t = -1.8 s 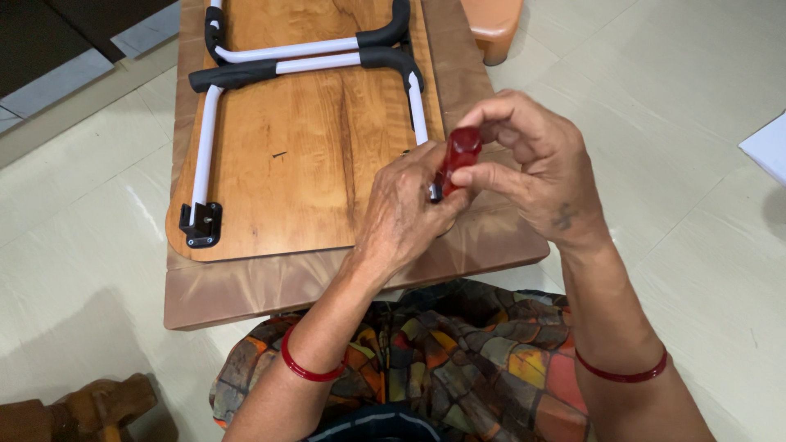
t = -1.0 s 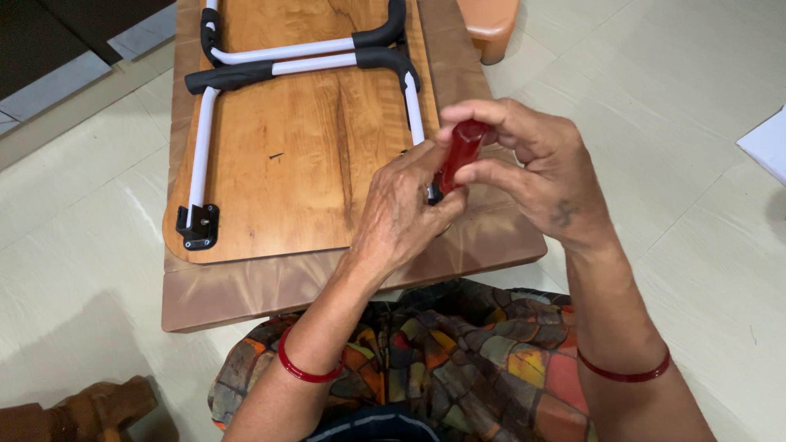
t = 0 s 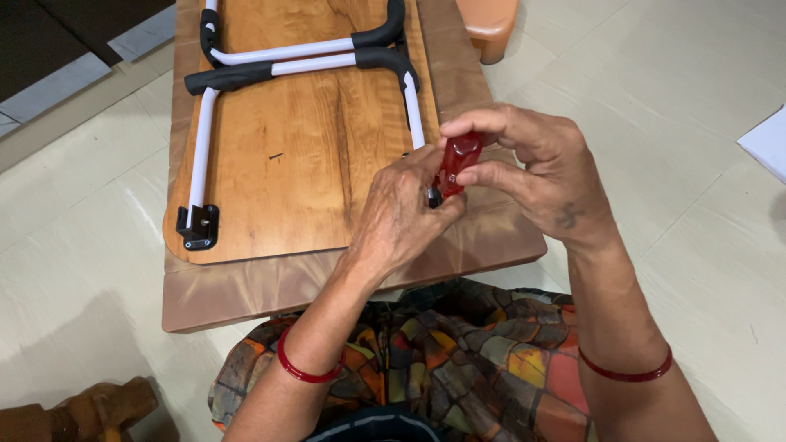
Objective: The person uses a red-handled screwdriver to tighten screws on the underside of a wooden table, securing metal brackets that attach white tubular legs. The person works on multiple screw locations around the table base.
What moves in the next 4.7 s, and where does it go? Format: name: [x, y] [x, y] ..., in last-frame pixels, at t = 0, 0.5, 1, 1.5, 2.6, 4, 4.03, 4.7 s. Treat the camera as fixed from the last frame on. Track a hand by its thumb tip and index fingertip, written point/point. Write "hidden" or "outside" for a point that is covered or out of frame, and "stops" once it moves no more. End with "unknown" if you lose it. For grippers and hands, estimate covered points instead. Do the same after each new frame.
red-handled screwdriver: [457, 165] [463, 155] [467, 151] [454, 163] [468, 148] [466, 151] stops
left hand: [460, 196]/[460, 159] [472, 194]/[463, 140] [467, 192]/[468, 148] [459, 194]/[459, 157] [475, 193]/[467, 149] [472, 195]/[462, 163] [474, 195]/[463, 166] [468, 194]/[461, 158]
right hand: [454, 178]/[447, 130] [448, 172]/[448, 126] [444, 163]/[452, 108] [445, 177]/[454, 135] [463, 154]/[464, 113] [451, 158]/[444, 121] [449, 159]/[443, 122] [443, 151]/[443, 119]

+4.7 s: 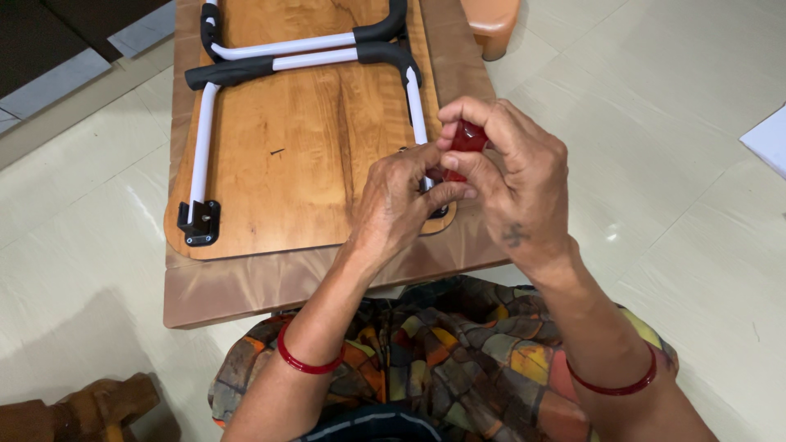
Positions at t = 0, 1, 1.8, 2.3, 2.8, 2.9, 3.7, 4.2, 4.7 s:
red-handled screwdriver: [464, 147] [485, 170] [478, 178] [482, 172] [477, 149] [473, 145] [468, 138] [462, 145] [449, 152]
left hand: [470, 191]/[463, 155] [482, 209]/[469, 185] [477, 204]/[471, 185] [476, 208]/[467, 187] [472, 198]/[464, 163] [471, 193]/[463, 159] [464, 186]/[464, 159] [454, 198]/[455, 163] [450, 202]/[449, 172]
right hand: [445, 147]/[445, 114] [491, 170]/[442, 129] [461, 117]/[448, 142] [451, 124]/[446, 139] [459, 169]/[455, 118] [455, 159]/[458, 107] [444, 154]/[459, 120] [444, 161]/[448, 97] [435, 168]/[433, 113]

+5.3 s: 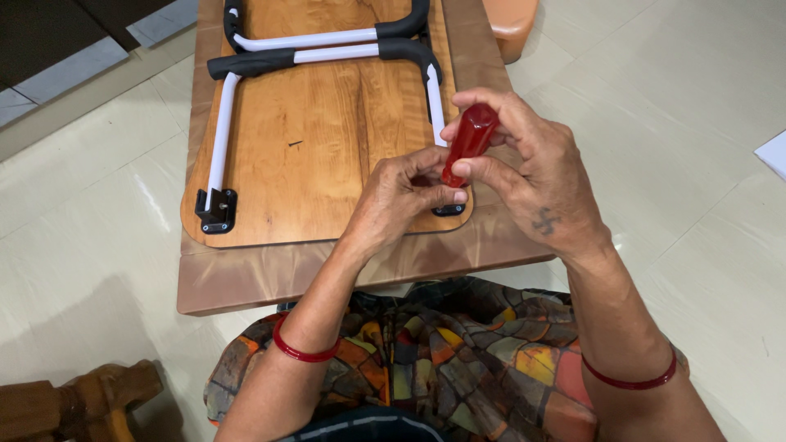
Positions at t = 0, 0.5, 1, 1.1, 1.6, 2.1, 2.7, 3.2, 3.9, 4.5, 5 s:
red-handled screwdriver: [467, 147] [465, 158] [459, 158] [460, 155] [457, 156] [459, 164] [456, 162] [462, 158] [472, 167] [468, 154] [462, 155]
right hand: [453, 161]/[455, 108] [466, 160]/[445, 113] [455, 161]/[439, 127] [454, 157]/[441, 126] [452, 154]/[448, 127] [471, 175]/[441, 131] [455, 170]/[446, 130] [465, 170]/[454, 117] [474, 181]/[452, 145] [467, 174]/[455, 116] [454, 171]/[453, 122]

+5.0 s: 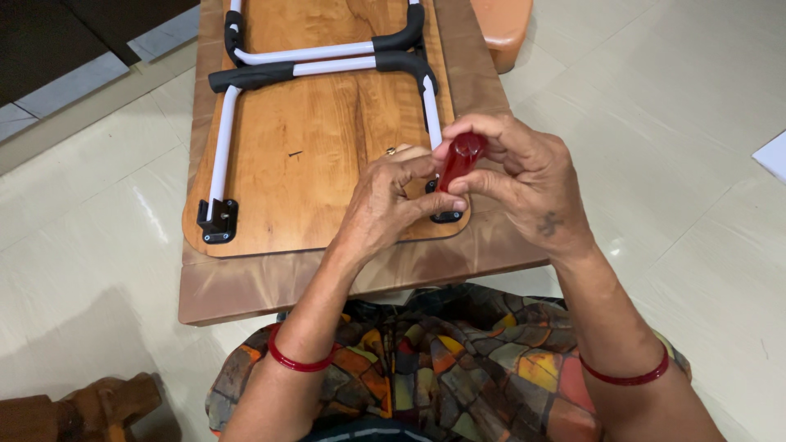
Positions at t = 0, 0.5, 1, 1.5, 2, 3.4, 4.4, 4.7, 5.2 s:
red-handled screwdriver: [458, 165] [455, 161] [442, 126] [418, 107] [431, 110] [440, 111] [442, 108] [447, 119] [445, 112]
left hand: [465, 210]/[456, 176] [462, 205]/[452, 166] [458, 180]/[444, 148] [432, 147]/[426, 125] [447, 149]/[439, 135] [452, 154]/[444, 120] [452, 152]/[444, 126] [455, 156]/[447, 119] [457, 153]/[446, 126]
right hand: [450, 180]/[448, 133] [446, 174]/[445, 127] [429, 135]/[431, 65] [408, 112]/[398, 54] [424, 114]/[411, 59] [430, 115]/[422, 63] [420, 123]/[417, 79] [440, 120]/[424, 86] [434, 102]/[429, 72]

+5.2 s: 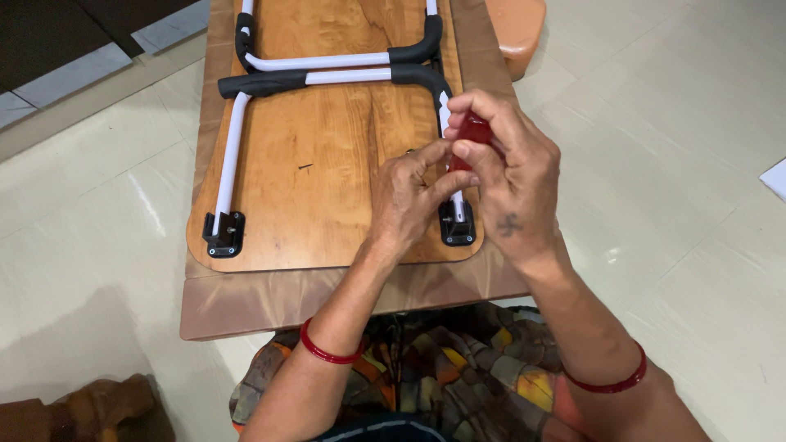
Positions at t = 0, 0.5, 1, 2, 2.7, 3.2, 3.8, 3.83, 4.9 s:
red-handled screwdriver: [468, 140] [480, 154] [473, 144] [477, 140] [483, 144] [474, 143] [483, 148] [485, 147] [464, 133]
left hand: [476, 178]/[465, 150] [479, 191]/[476, 165] [481, 182]/[456, 140] [475, 180]/[467, 143] [477, 182]/[467, 144] [482, 179]/[477, 137] [482, 190]/[474, 145] [483, 193]/[474, 149] [485, 168]/[465, 129]
right hand: [460, 134]/[457, 104] [497, 153]/[472, 123] [475, 142]/[473, 105] [480, 149]/[471, 103] [494, 145]/[479, 111] [477, 143]/[471, 107] [483, 162]/[484, 119] [481, 159]/[485, 117] [467, 140]/[462, 85]

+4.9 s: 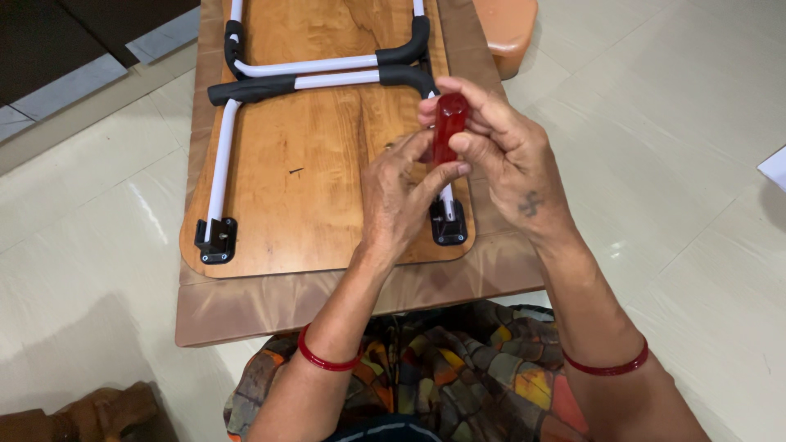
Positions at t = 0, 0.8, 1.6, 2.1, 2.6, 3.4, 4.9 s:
red-handled screwdriver: [448, 130] [463, 127] [463, 122] [461, 133] [447, 128] [448, 125] [455, 133]
left hand: [472, 164]/[451, 126] [467, 167]/[453, 124] [456, 163]/[457, 141] [458, 167]/[457, 143] [461, 160]/[436, 111] [466, 159]/[433, 102] [460, 174]/[454, 152]
right hand: [451, 137]/[444, 82] [438, 138]/[457, 89] [439, 136]/[449, 75] [461, 139]/[443, 93] [442, 132]/[440, 87] [441, 129]/[441, 83] [433, 144]/[436, 93]

